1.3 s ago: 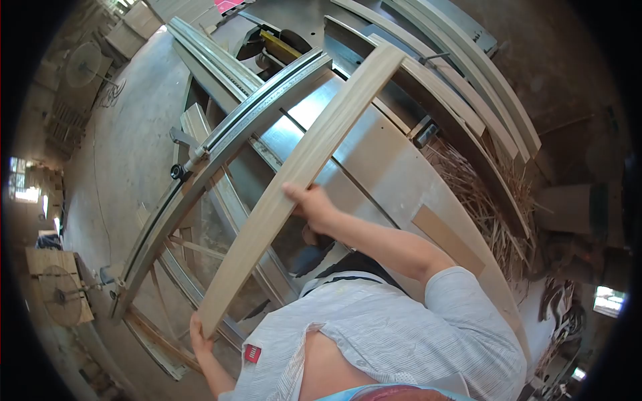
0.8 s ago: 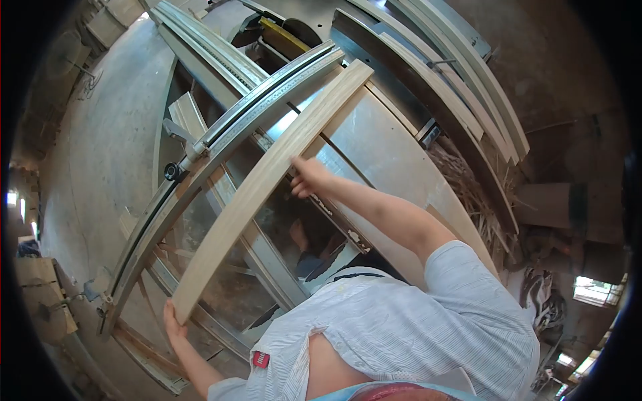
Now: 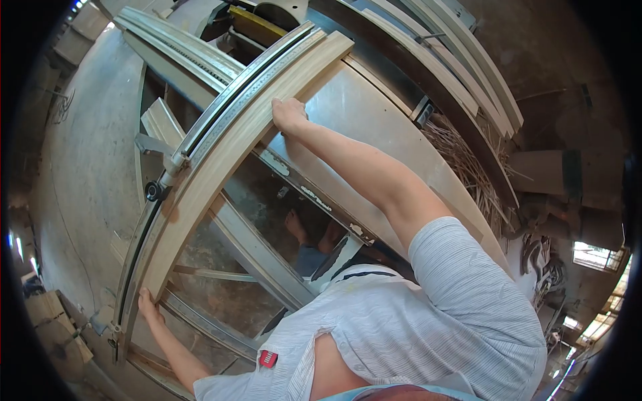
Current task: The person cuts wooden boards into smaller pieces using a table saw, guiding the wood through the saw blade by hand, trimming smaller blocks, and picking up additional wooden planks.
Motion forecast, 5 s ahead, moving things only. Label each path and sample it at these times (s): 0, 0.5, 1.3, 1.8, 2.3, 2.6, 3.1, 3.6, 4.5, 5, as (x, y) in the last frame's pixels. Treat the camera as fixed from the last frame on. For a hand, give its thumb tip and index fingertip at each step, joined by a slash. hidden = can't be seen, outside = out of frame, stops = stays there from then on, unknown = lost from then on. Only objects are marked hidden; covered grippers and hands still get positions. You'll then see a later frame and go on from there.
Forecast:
long pale wooden plank: (227, 152) (234, 139) (232, 130) (227, 127) stops
long pale plank with dark grain: (459, 48) (459, 48) (459, 48) (459, 48) (459, 48) (466, 60) (489, 59) (483, 59) (421, 97) (360, 136)
left hand: (142, 286)/(142, 287) (148, 271)/(149, 272) (139, 272)/(138, 277) (363, 189)/(364, 174) (359, 208)/(353, 196) (361, 212)/(356, 200) (391, 196)/(386, 184) (502, 157)/(487, 155) (431, 219)/(422, 211) (326, 294)/(320, 274)
right hand: (273, 98)/(284, 110) (293, 82)/(304, 87) (338, 120)/(336, 132) (495, 143)/(486, 147) (506, 132)/(511, 138) (507, 126)/(502, 127) (532, 129)/(526, 127) (529, 152)/(517, 142) (440, 187)/(420, 202) (380, 122)/(365, 130)

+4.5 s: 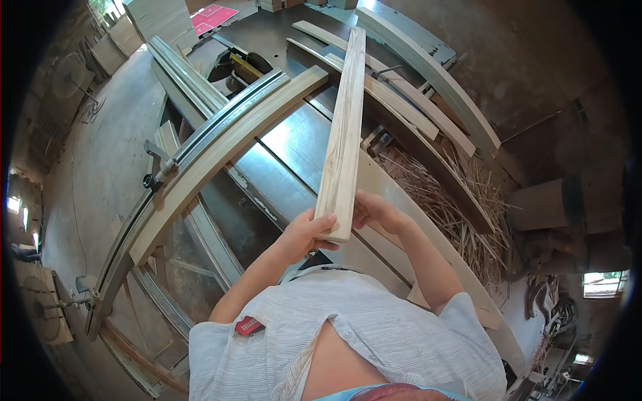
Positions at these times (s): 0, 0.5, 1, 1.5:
long pale plank with dark grain: (348, 118) (309, 160) (255, 187) (241, 180)
left hand: (333, 214)/(338, 214) (250, 281)/(258, 272) (162, 303)/(167, 299) (148, 284)/(153, 283)
right hand: (356, 192)/(345, 210) (313, 143)/(306, 152) (255, 164)/(257, 174) (252, 156)/(260, 176)

